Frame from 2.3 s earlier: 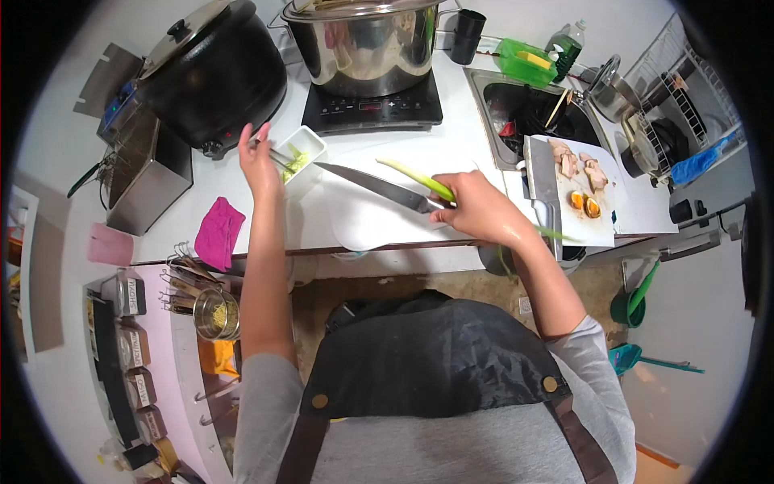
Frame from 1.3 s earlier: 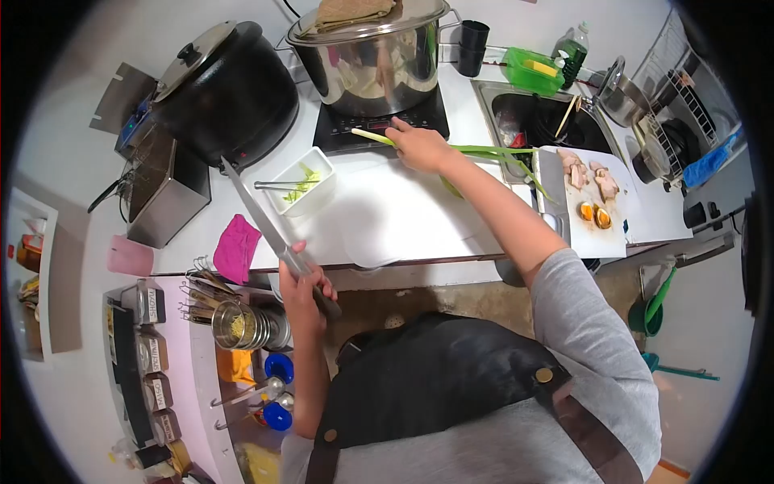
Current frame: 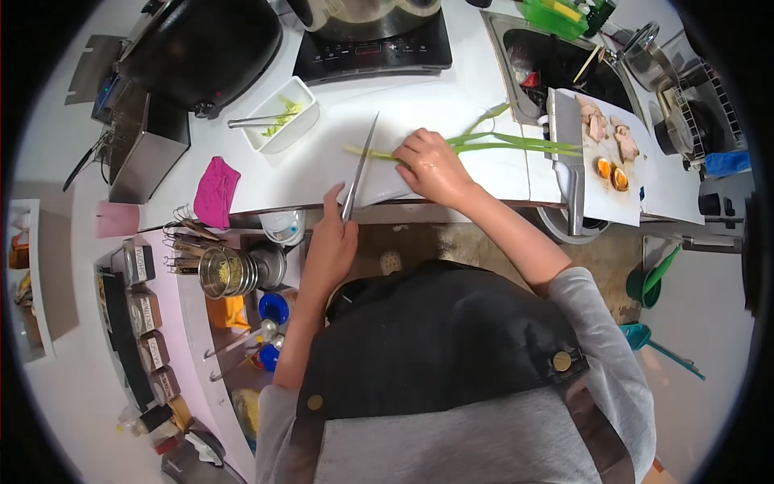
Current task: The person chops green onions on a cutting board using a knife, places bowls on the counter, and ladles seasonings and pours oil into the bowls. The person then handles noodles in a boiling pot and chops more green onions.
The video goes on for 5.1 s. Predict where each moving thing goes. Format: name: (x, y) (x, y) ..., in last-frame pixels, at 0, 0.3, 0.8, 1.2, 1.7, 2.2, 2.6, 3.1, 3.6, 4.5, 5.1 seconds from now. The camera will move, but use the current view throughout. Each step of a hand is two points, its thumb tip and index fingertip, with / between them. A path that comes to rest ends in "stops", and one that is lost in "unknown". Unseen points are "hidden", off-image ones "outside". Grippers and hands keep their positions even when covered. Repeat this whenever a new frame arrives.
kitchen knife: (360, 169) (384, 161) (392, 167) (387, 173) (321, 183) (373, 177) (370, 180) (384, 150) (369, 179) (357, 164) (356, 175)
long leafy green onion: (466, 145) (463, 155) (461, 156) (481, 137) (463, 103) stops
pale green onion stalk piece: hidden hidden hidden (369, 142) (358, 148) (388, 165) (406, 154) (409, 153) (407, 154) (398, 156) (392, 159)
left hand: (350, 217)/(348, 192) (366, 220)/(367, 185) (376, 222)/(378, 186) (369, 216)/(372, 184) (309, 239)/(305, 206) (349, 226)/(355, 194) (349, 233)/(354, 199) (367, 203)/(371, 172) (354, 236)/(356, 205) (345, 214)/(345, 182) (329, 235)/(337, 202)
right hand: (405, 165)/(402, 159) (405, 166)/(401, 161) (406, 166)/(402, 159) (415, 151)/(406, 143) (368, 157)/(364, 147) (402, 162)/(399, 156) (392, 175)/(384, 169) (391, 172)/(383, 169) (391, 172)/(385, 167) (377, 169)/(371, 165) (380, 176)/(370, 169)

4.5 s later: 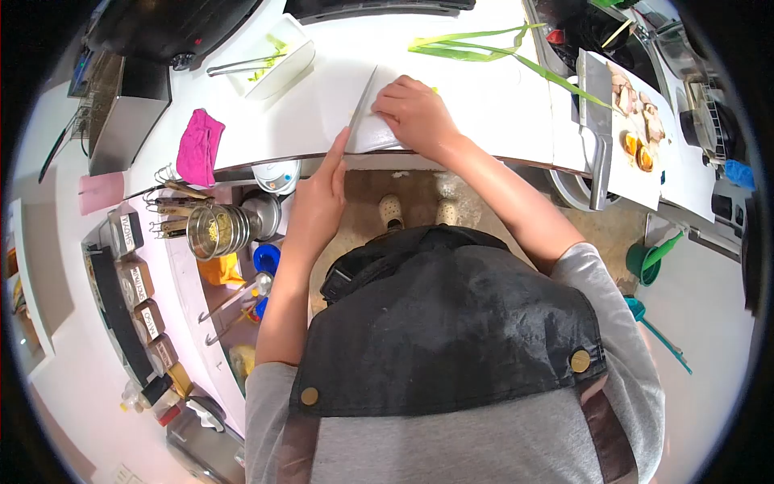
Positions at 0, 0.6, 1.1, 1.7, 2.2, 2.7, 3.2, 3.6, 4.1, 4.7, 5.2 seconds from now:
kitchen knife: (359, 109) (358, 122) (380, 90) (366, 111) (378, 92) (364, 115) (359, 120) (376, 98) (355, 114) (365, 127) (371, 124)
pale green onion stalk piece: (409, 100) (401, 104) (405, 102) (405, 103) (404, 103) (406, 102) (405, 102) (406, 102) (392, 106) hidden hidden
left hand: (344, 167)/(345, 129) (326, 191)/(335, 153) (351, 149)/(359, 112) (336, 173)/(345, 134) (349, 150)/(359, 112) (335, 175)/(344, 139) (334, 179)/(339, 141) (353, 151)/(360, 113) (330, 176)/(336, 138) (335, 195)/(341, 158) (347, 185)/(351, 145)

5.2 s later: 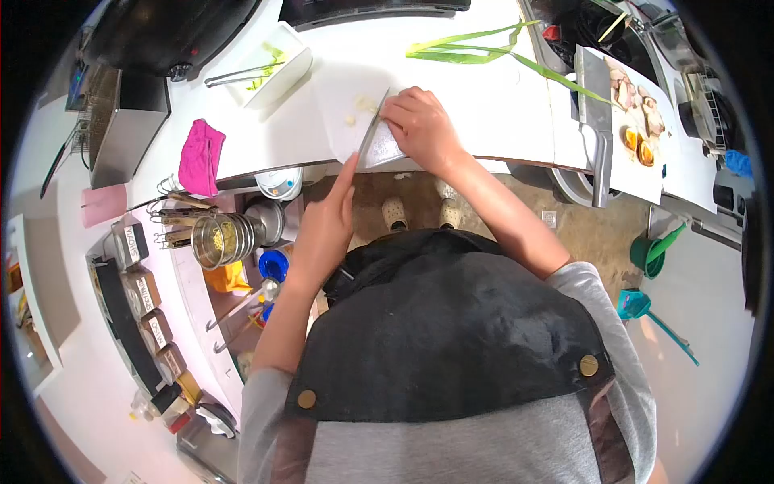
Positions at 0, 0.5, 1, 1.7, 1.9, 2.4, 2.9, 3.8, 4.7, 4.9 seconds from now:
kitchen knife: (371, 131) (381, 105) (380, 110) (381, 112) (379, 98) (388, 97) (396, 89) (389, 104) (354, 122) (339, 124)
left hand: (350, 192)/(352, 152) (359, 163)/(364, 129) (361, 170)/(364, 132) (359, 174)/(363, 141) (359, 152)/(363, 118) (365, 153)/(373, 119) (373, 146)/(378, 108) (368, 159)/(373, 126) (341, 171)/(340, 139) (327, 176)/(327, 144)
right hand: (390, 122)/(384, 114) (388, 121)/(384, 113) (389, 121)/(385, 114) (391, 121)/(387, 114) (391, 119)/(388, 113) (393, 120)/(389, 113) (393, 116)/(389, 109) (396, 113)/(394, 106) (390, 141)/(385, 134) (377, 138)/(370, 130)

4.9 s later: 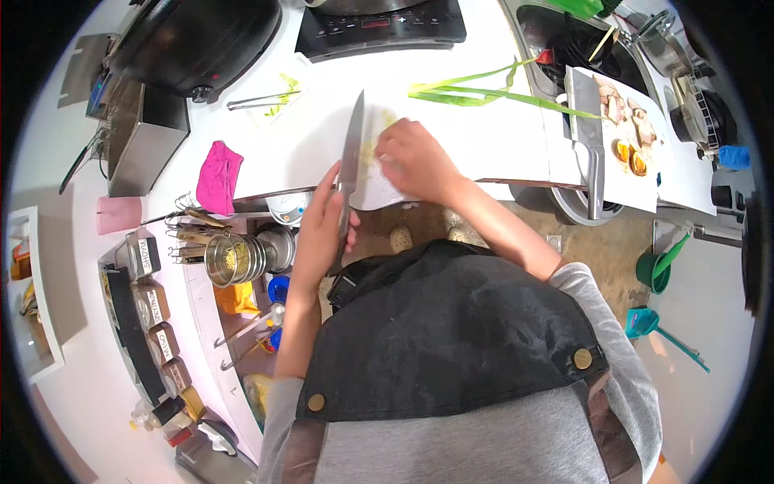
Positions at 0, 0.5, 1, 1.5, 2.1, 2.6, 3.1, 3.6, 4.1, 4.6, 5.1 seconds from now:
kitchen knife: (351, 149) (377, 154) (388, 154) (381, 177) (378, 175) (392, 148) (399, 136) (393, 156) (376, 168) (395, 153) (408, 132)
pale green onion stalk piece: hidden (451, 143) (398, 159) (394, 160) (392, 160) (394, 158) (396, 156) (397, 155) (398, 154) hidden hidden
left hand: (340, 195)/(340, 167) (355, 208)/(360, 176) (371, 212)/(374, 175) (360, 251)/(362, 208) (361, 245)/(363, 207) (373, 210)/(376, 173) (379, 199)/(385, 159) (371, 216)/(376, 180) (354, 239)/(357, 200) (373, 212)/(379, 173) (387, 187)/(391, 151)
right hand: (385, 163)/(378, 155) (453, 150)/(446, 141) (408, 161)/(402, 159) (407, 162)/(398, 158) (407, 159)/(399, 156) (405, 159)/(399, 154) (405, 160)/(400, 152) (405, 159)/(400, 151) (406, 155)/(404, 149) stops

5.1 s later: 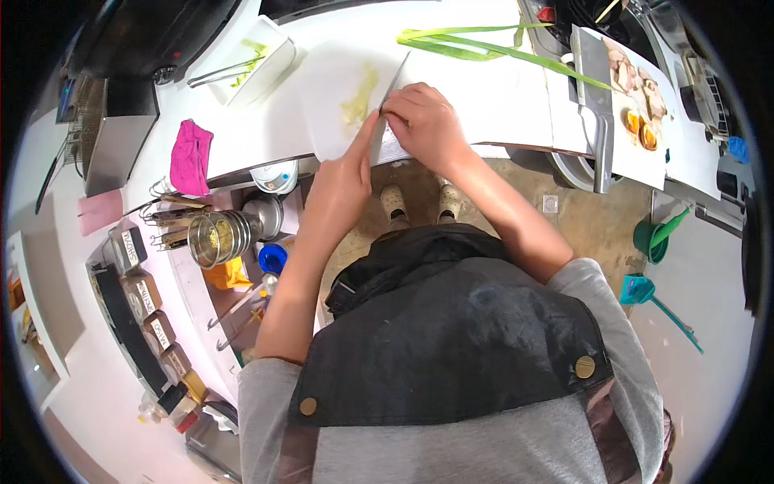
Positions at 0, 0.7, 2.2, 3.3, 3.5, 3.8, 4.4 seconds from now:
kitchen knife: (389, 92) (374, 134) (393, 97) (384, 125) (397, 97) (376, 141) (367, 135)
left hand: (367, 155)/(370, 114) (361, 194)/(361, 148) (372, 166)/(374, 122) (365, 195)/(367, 152) (375, 164)/(378, 123) (353, 209)/(353, 167) (346, 204)/(348, 161)
right hand: (390, 114)/(385, 107) (359, 85)/(360, 81) (399, 127)/(391, 119) (397, 125)/(394, 120) (397, 126)/(392, 118) (399, 124)/(393, 117) (387, 126)/(380, 120)

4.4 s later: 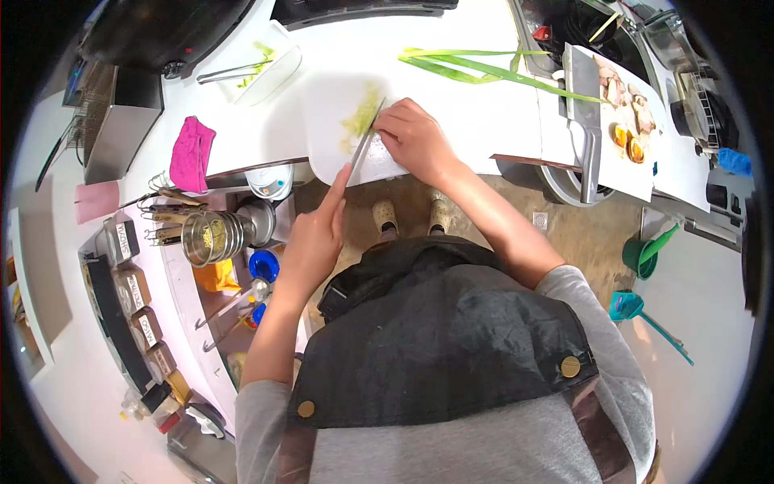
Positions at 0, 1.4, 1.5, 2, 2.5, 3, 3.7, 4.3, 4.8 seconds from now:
kitchen knife: (365, 140) (385, 105) (387, 102) (368, 142) (370, 135) (381, 122) (391, 104) (370, 142) (379, 132)
left hand: (342, 205)/(346, 164) (362, 168)/(367, 129) (362, 166)/(367, 131) (347, 207)/(348, 166) (351, 204)/(353, 162) (362, 185)/(364, 144) (371, 165)/(373, 124) (350, 209)/(350, 168) (363, 198)/(363, 156)

